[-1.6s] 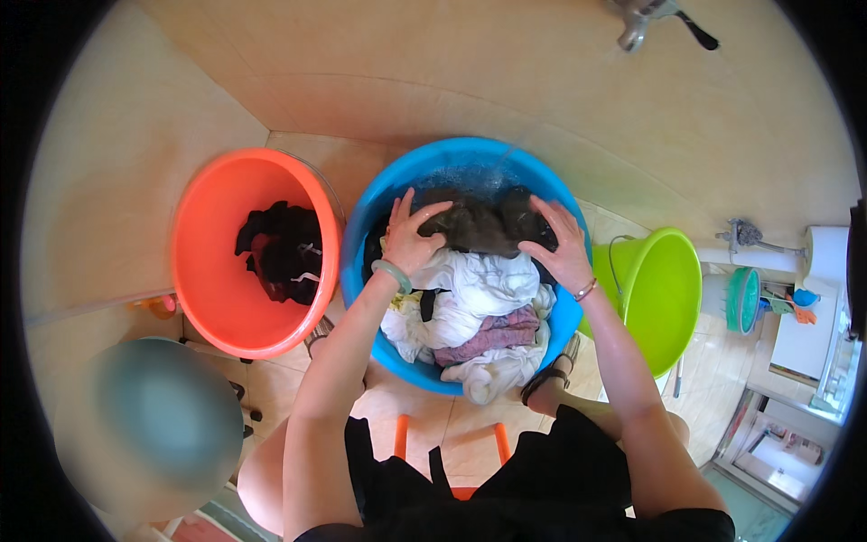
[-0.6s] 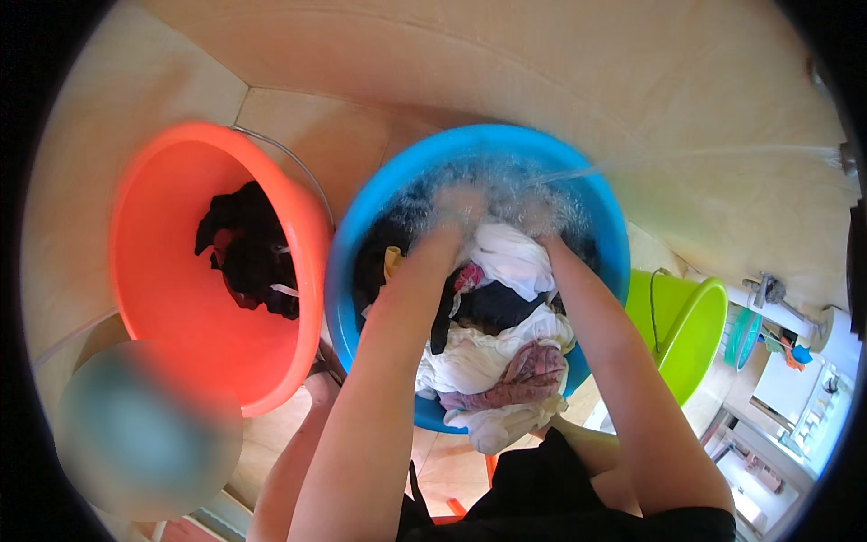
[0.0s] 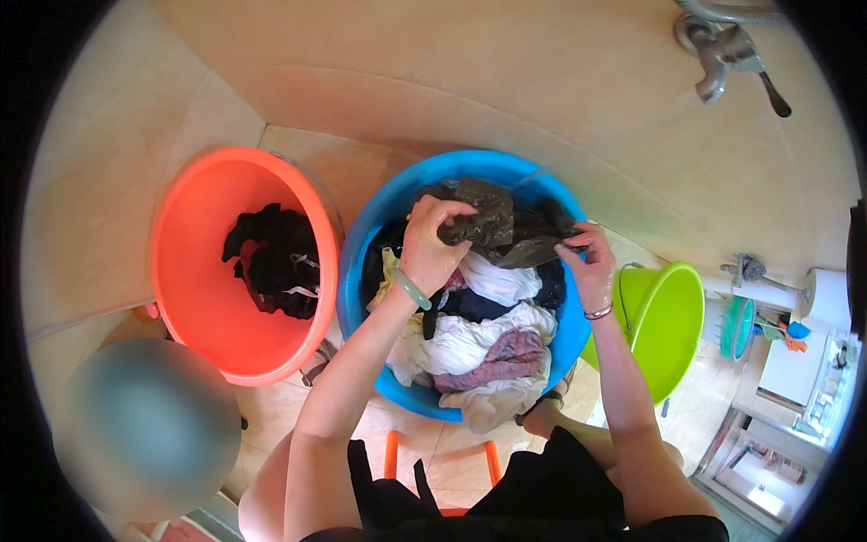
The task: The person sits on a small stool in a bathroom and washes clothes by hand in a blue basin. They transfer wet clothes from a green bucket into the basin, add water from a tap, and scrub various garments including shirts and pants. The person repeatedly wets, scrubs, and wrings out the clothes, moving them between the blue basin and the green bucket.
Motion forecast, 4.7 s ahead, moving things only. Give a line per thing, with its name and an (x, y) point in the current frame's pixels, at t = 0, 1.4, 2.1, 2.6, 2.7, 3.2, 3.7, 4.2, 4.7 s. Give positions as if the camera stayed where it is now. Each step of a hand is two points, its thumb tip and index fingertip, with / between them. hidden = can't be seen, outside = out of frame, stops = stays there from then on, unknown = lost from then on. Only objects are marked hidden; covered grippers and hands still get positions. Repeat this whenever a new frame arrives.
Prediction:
olive-brown garment: (496, 224) hidden (513, 236) (483, 230) (479, 233) (480, 233) (480, 230) (515, 240) (565, 249)
left hand: (461, 244)/(465, 220) (473, 218)/(476, 198) (438, 254)/(447, 224) (469, 252)/(464, 221) (467, 249)/(461, 223) (466, 227)/(460, 219) (477, 219)/(455, 211) (515, 283)/(499, 206) (523, 231)/(527, 203)
right hand: (556, 248)/(567, 245) (489, 221)/(495, 219) (573, 254)/(579, 249) (484, 263)/(490, 227) (483, 257)/(489, 226) (487, 231)/(498, 215) (501, 224)/(502, 200) (539, 262)/(546, 234) (592, 282)/(617, 221)

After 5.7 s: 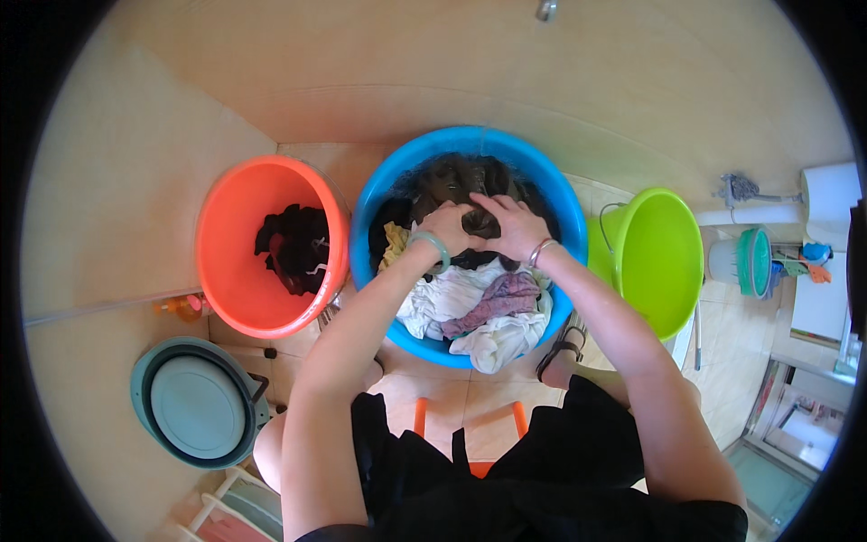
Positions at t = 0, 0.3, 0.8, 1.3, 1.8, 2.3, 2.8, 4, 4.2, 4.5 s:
olive-brown garment: (470, 190) (464, 183) (464, 179) (454, 180) (460, 186) (522, 161) (499, 204) (583, 203) (565, 228) (528, 240)
left hand: (475, 243)/(470, 203) (423, 207)/(435, 196) (444, 215)/(441, 200) (442, 202)/(432, 190) (444, 218)/(446, 207) (458, 98)/(482, 78) (517, 205)/(515, 192) (450, 216)/(459, 226) (462, 217)/(467, 214) (396, 203)/(415, 202)
right hand: (482, 244)/(478, 193) (471, 242)/(464, 207) (468, 216)/(469, 201) (467, 211)/(475, 202) (495, 216)/(486, 209) (593, 122)/(577, 107) (507, 238)/(534, 176) (732, 197)/(734, 137) (663, 205)/(667, 162) (668, 207)/(670, 184)

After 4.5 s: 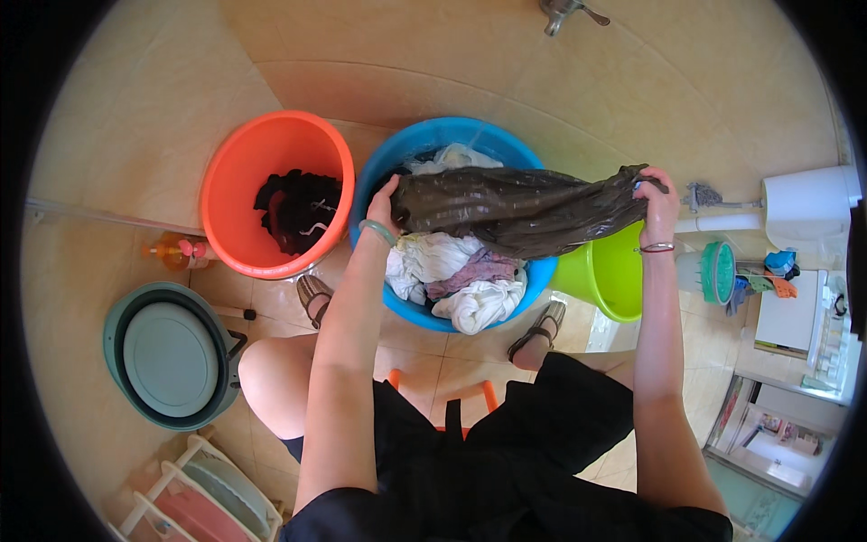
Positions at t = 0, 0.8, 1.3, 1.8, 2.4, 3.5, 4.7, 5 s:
olive-brown garment: (515, 210) (485, 219) (529, 188) (485, 184) (511, 258) (478, 243) (473, 188) (490, 213)
left hand: (401, 172)/(416, 174) (410, 173)/(407, 170) (405, 203)/(403, 209) (428, 191)/(427, 195) (462, 215)/(510, 216) (489, 257)/(495, 261) (521, 263)/(481, 229) (502, 230)/(512, 236)
right hand: (634, 189)/(636, 171) (536, 215)/(534, 192) (641, 161)/(640, 125) (537, 172)/(548, 152) (548, 367)/(548, 359) (516, 207)/(511, 199) (482, 193)/(493, 164) (521, 188)/(503, 190)

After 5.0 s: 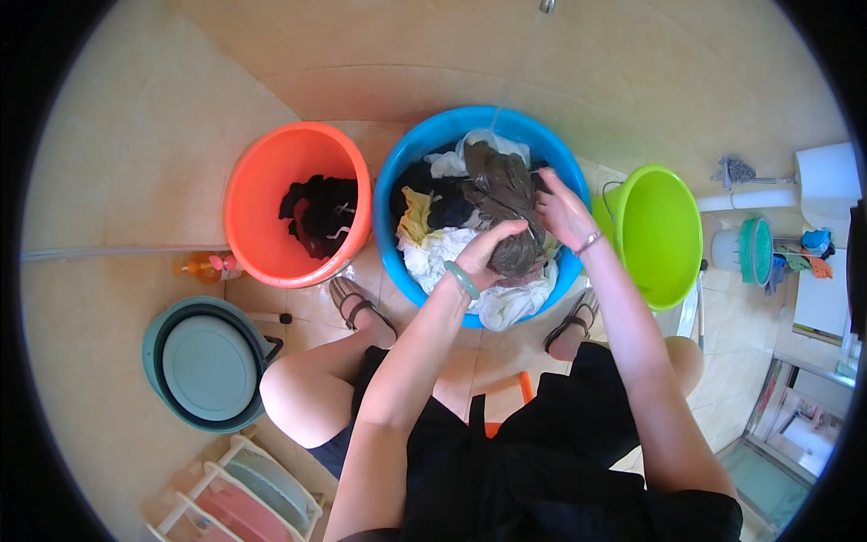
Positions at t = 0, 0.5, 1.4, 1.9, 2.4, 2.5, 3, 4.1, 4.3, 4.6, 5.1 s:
olive-brown garment: (507, 206) (518, 208) (492, 182) (519, 195) (491, 159) (472, 163) hidden (497, 196) (508, 206) (508, 195) (490, 201)
left hand: (518, 224)/(531, 229) (488, 235)/(529, 228) (543, 244)/(502, 224) (520, 232)/(507, 201) (454, 167)/(482, 148) (450, 171)/(474, 154) (452, 185)/(471, 171) (470, 206)/(507, 193) (485, 217)/(522, 217) (534, 241)/(523, 224) (525, 241)/(506, 226)
right hand: (536, 177)/(521, 179) (558, 165)/(499, 162) (490, 172)/(512, 155) (533, 166)/(514, 162) (492, 148)/(504, 137) (471, 170)/(483, 154) (481, 174)/(487, 173) (538, 181)/(486, 167) (524, 175)/(493, 176) (503, 179)/(490, 183) (485, 193)/(514, 183)

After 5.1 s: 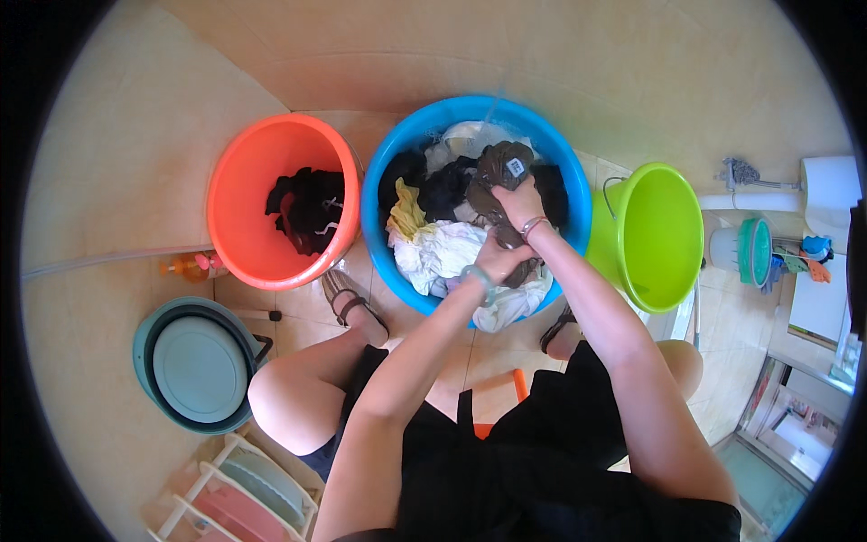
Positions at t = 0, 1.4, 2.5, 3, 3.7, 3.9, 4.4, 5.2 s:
olive-brown garment: (503, 196) (530, 260) (532, 241) (546, 250) (711, 262) (687, 247) (656, 236) (656, 236)
small black garment: (447, 188) (447, 188) (447, 188) (447, 188) (447, 188) (447, 188) (447, 188) (476, 183)
left hand: (538, 241)/(518, 223) (562, 225)/(561, 231) (546, 225)/(527, 192) (535, 206)/(514, 177) (669, 235)/(653, 238) (666, 240)/(650, 220) (659, 247)/(657, 225) (457, 216)/(445, 190)
right hand: (498, 187)/(528, 179) (538, 160)/(517, 148) (550, 187)/(545, 182) (548, 272)/(541, 225) (733, 232)/(715, 228) (700, 243)/(695, 253) (675, 258)/(669, 252) (501, 196)/(498, 165)

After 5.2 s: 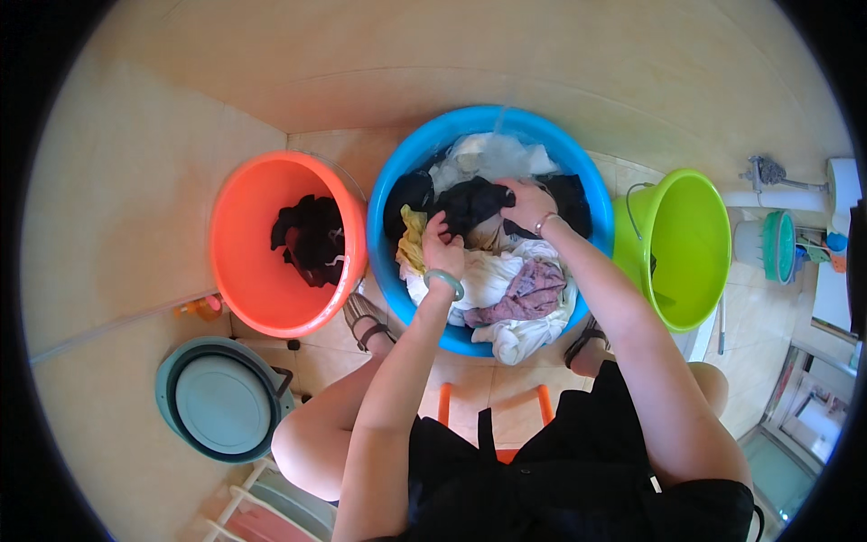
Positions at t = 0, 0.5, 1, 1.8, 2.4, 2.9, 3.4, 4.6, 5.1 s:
small black garment: (473, 203) (555, 174) (468, 183) (467, 197) (480, 216) (488, 214) (468, 188) (488, 200) (490, 180)
left hand: (457, 239)/(442, 213) (478, 192)/(496, 179) (471, 205)/(444, 185) (437, 179)/(457, 168) (455, 164)/(489, 171) (452, 199)/(466, 198) (459, 196)/(444, 176) (482, 195)/(470, 175) (459, 181)/(446, 178)
right hand: (502, 214)/(495, 179) (589, 182)/(584, 141) (488, 189)/(494, 159) (494, 222)/(481, 203) (448, 256)/(449, 228) (488, 180)/(496, 177) (486, 193)/(483, 178) (471, 209)/(478, 203) (518, 149)/(528, 144)

